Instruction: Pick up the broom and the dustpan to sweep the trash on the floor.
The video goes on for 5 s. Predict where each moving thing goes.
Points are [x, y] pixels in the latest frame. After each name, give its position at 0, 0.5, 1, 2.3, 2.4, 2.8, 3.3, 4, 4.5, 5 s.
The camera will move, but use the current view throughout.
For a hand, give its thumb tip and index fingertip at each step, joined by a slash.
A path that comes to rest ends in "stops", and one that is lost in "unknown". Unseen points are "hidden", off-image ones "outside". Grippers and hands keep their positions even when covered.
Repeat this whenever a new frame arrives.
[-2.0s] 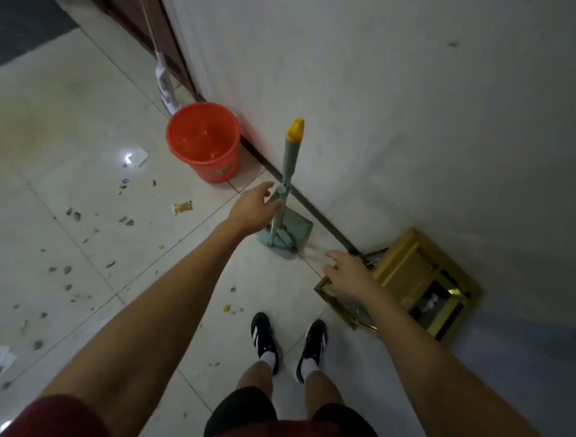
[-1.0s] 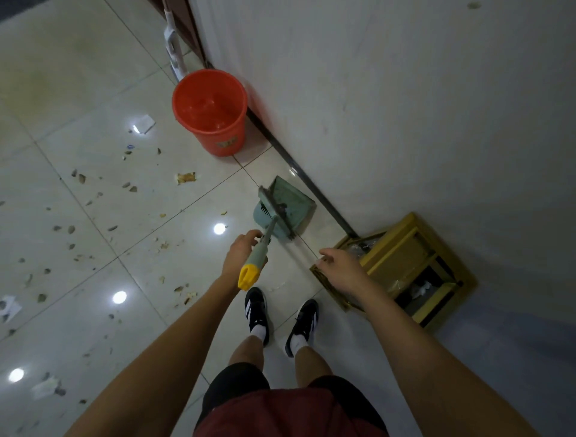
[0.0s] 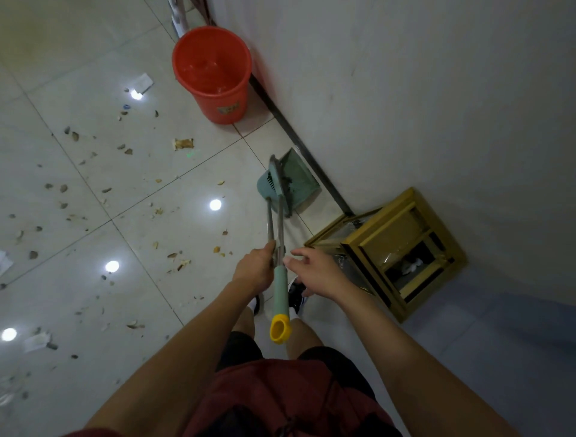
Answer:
green broom with yellow tip: [280, 230] [296, 238] [303, 236] [294, 213] [302, 208] [310, 200] [307, 201] [232, 210] [195, 249] [180, 293]
green long-handled dustpan: [292, 185] [301, 190] [307, 189] [255, 175] [256, 180] [263, 199] [237, 225] [163, 252] [119, 275] [116, 329]
left hand: [276, 265]/[275, 242] [287, 275]/[290, 250] [295, 274]/[298, 254] [276, 256]/[279, 241] [263, 250]/[267, 237] [254, 237]/[256, 225] [224, 273]/[224, 257] [146, 304]/[145, 291] [98, 328]/[102, 318] [96, 382]/[103, 360]
right hand: [284, 256]/[291, 249] [292, 279]/[293, 273] [308, 284]/[301, 278] [320, 268]/[315, 246] [331, 264]/[325, 243] [332, 251]/[332, 244] [324, 240]/[327, 235] [248, 239]/[251, 233] [216, 291]/[222, 280] [222, 329]/[213, 324]

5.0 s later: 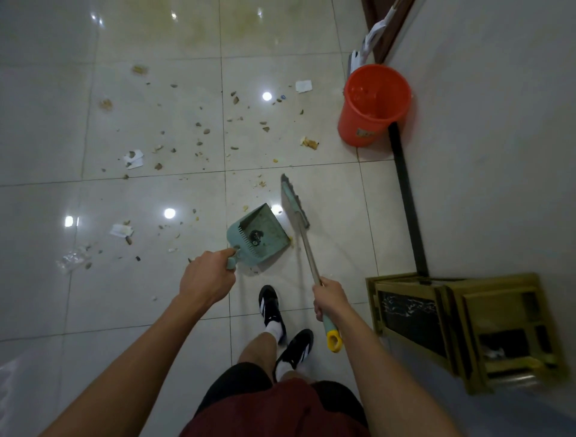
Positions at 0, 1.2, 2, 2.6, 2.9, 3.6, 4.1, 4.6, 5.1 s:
green broom with yellow tip: [305, 241] [271, 286] [149, 259] [253, 319] [251, 344] [118, 304] [82, 291] [107, 303] [122, 399]
green long-handled dustpan: [257, 237] [194, 276] [72, 282] [139, 337] [143, 339] [13, 326] outside [29, 382] outside
pile of peels and crumbs: hidden hidden [117, 241] [195, 221] stops
left hand: [229, 266]/[237, 254] [157, 305]/[166, 291] [46, 322]/[58, 307] [113, 378]/[120, 367] [107, 380]/[116, 370] outside outside outside/[34, 429] outside
right hand: [320, 291]/[312, 283] [273, 324]/[267, 324] [169, 289]/[164, 292] [264, 364]/[257, 368] [257, 384]/[251, 391] [128, 335]/[120, 335] [102, 318]/[100, 320] [149, 314]/[146, 316] [159, 377]/[161, 378]

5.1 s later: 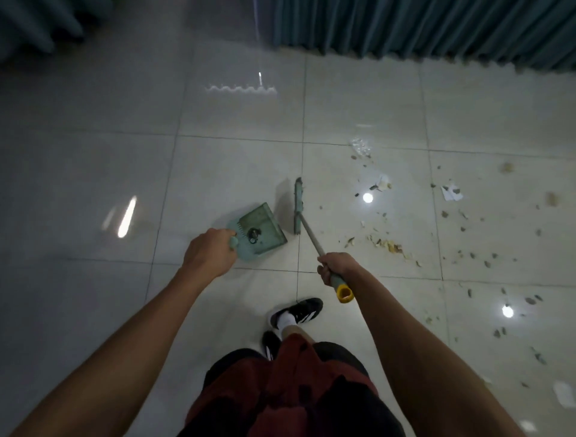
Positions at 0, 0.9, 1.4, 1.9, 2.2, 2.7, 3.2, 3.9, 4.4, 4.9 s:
green broom with yellow tip: [311, 234] [317, 286] [379, 267] [457, 259] [489, 259] [417, 218] [347, 188] [452, 220] [508, 248] [476, 195]
green long-handled dustpan: [256, 233] [265, 308] [343, 282] [428, 260] [443, 255] [384, 230] [310, 188] [408, 197] [469, 215] [444, 175]
pile of peels and crumbs: [389, 245] [389, 245] [389, 245] [389, 245] [401, 249] [394, 240] [394, 240] [394, 240] [403, 250] [403, 242]
left hand: [227, 248]/[235, 244] [238, 326]/[240, 321] [319, 301]/[321, 298] [400, 267]/[403, 268] [411, 258]/[415, 259] [351, 238]/[355, 238] [287, 195]/[290, 193] [379, 194]/[383, 196] [443, 198]/[445, 200] [413, 161]/[417, 165]
right hand: [320, 262]/[321, 265] [354, 316]/[354, 316] [416, 289]/[412, 288] [496, 287]/[488, 284] [520, 290]/[512, 288] [451, 253]/[447, 252] [378, 216]/[377, 216] [481, 257]/[473, 258] [529, 288]/[521, 286] [491, 241]/[487, 242]

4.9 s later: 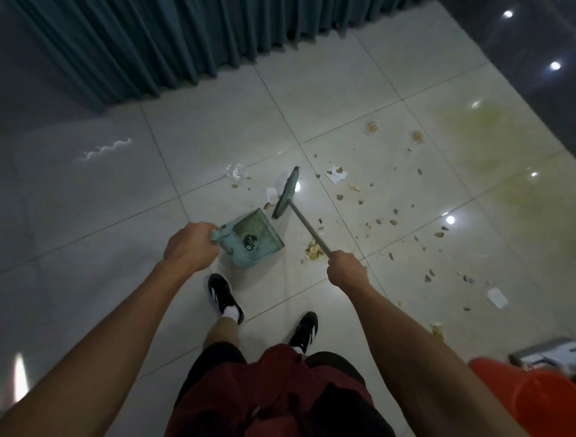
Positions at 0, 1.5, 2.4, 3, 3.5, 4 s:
green broom with yellow tip: [306, 223] [260, 197] [347, 237] [284, 139] [271, 110] [325, 140]
green long-handled dustpan: [249, 240] [189, 186] [301, 214] [222, 118] [215, 84] [274, 98]
clear plastic wrapper: [237, 172] [283, 198] [344, 234] [344, 234] [344, 234] hidden
small whitish wrapper: [272, 195] [286, 207] hidden hidden hidden hidden
left hand: [209, 246]/[216, 247] [161, 188]/[168, 189] [269, 196]/[273, 201] [195, 115]/[199, 117] [190, 83]/[192, 85] [249, 87]/[251, 88]
right hand: [335, 265]/[335, 264] [278, 231]/[281, 229] [355, 285]/[354, 282] [291, 171]/[294, 173] [282, 135]/[285, 140] [329, 171]/[331, 173]

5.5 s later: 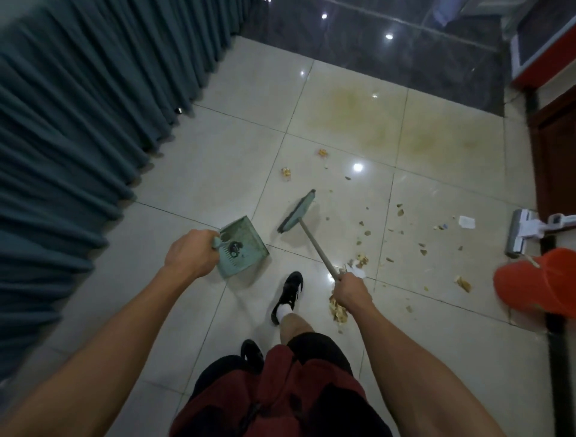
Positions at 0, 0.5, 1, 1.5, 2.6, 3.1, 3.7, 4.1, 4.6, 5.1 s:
green broom with yellow tip: [316, 244] [307, 181] [297, 138] [289, 125] [362, 229] [360, 190] [329, 113] [329, 97] [340, 116] [366, 168]
green long-handled dustpan: [238, 248] [258, 170] [257, 123] [248, 97] [313, 163] [319, 148] [284, 81] [300, 69] [309, 77] [344, 115]
small orange snack wrapper: [286, 172] [289, 154] [293, 121] [287, 111] hidden hidden hidden hidden hidden hidden
small orange snack wrapper: [322, 153] [322, 153] [322, 153] [322, 153] [322, 153] [322, 153] [322, 153] [322, 153] [345, 98] [382, 151]
left hand: [209, 250]/[215, 252] [231, 171]/[235, 171] [227, 121]/[230, 120] [228, 86]/[229, 87] [298, 147]/[303, 147] [297, 129]/[301, 134] [266, 71]/[269, 76] [278, 55]/[279, 58] [291, 63]/[294, 66] [329, 95]/[329, 99]
right hand: [339, 286]/[338, 284] [331, 210]/[329, 212] [318, 164]/[315, 167] [302, 146]/[303, 149] [363, 262]/[362, 263] [356, 226]/[358, 229] [336, 141]/[337, 145] [336, 120]/[337, 124] [343, 139]/[342, 143] [359, 194]/[356, 197]

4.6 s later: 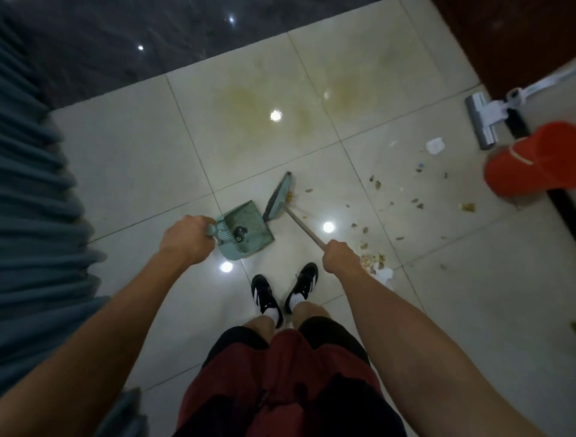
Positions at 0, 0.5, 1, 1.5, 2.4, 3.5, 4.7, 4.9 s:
green broom with yellow tip: [301, 223] [375, 263] [443, 313] [447, 253] [418, 175] [469, 300] [493, 111] [504, 96]
green long-handled dustpan: [241, 232] [322, 247] [401, 269] [407, 234] [387, 114] [465, 233] [479, 50] [493, 46]
small orange snack wrapper: [289, 196] [346, 220] hidden hidden hidden hidden hidden hidden
pile of peels and crumbs: [372, 262] [372, 262] [379, 275] [375, 262] stops
left hand: [206, 238]/[212, 236] [288, 243]/[292, 245] [379, 259]/[380, 257] [380, 220]/[383, 222] [363, 103]/[363, 106] [448, 205]/[448, 209] [458, 36]/[459, 40] [469, 28]/[468, 33]
right hand: [333, 259]/[331, 257] [397, 310]/[393, 308] [457, 366]/[451, 361] [458, 310]/[456, 306] [420, 211]/[420, 210] [461, 340]/[458, 340] [490, 143]/[483, 148] [504, 128]/[494, 134]

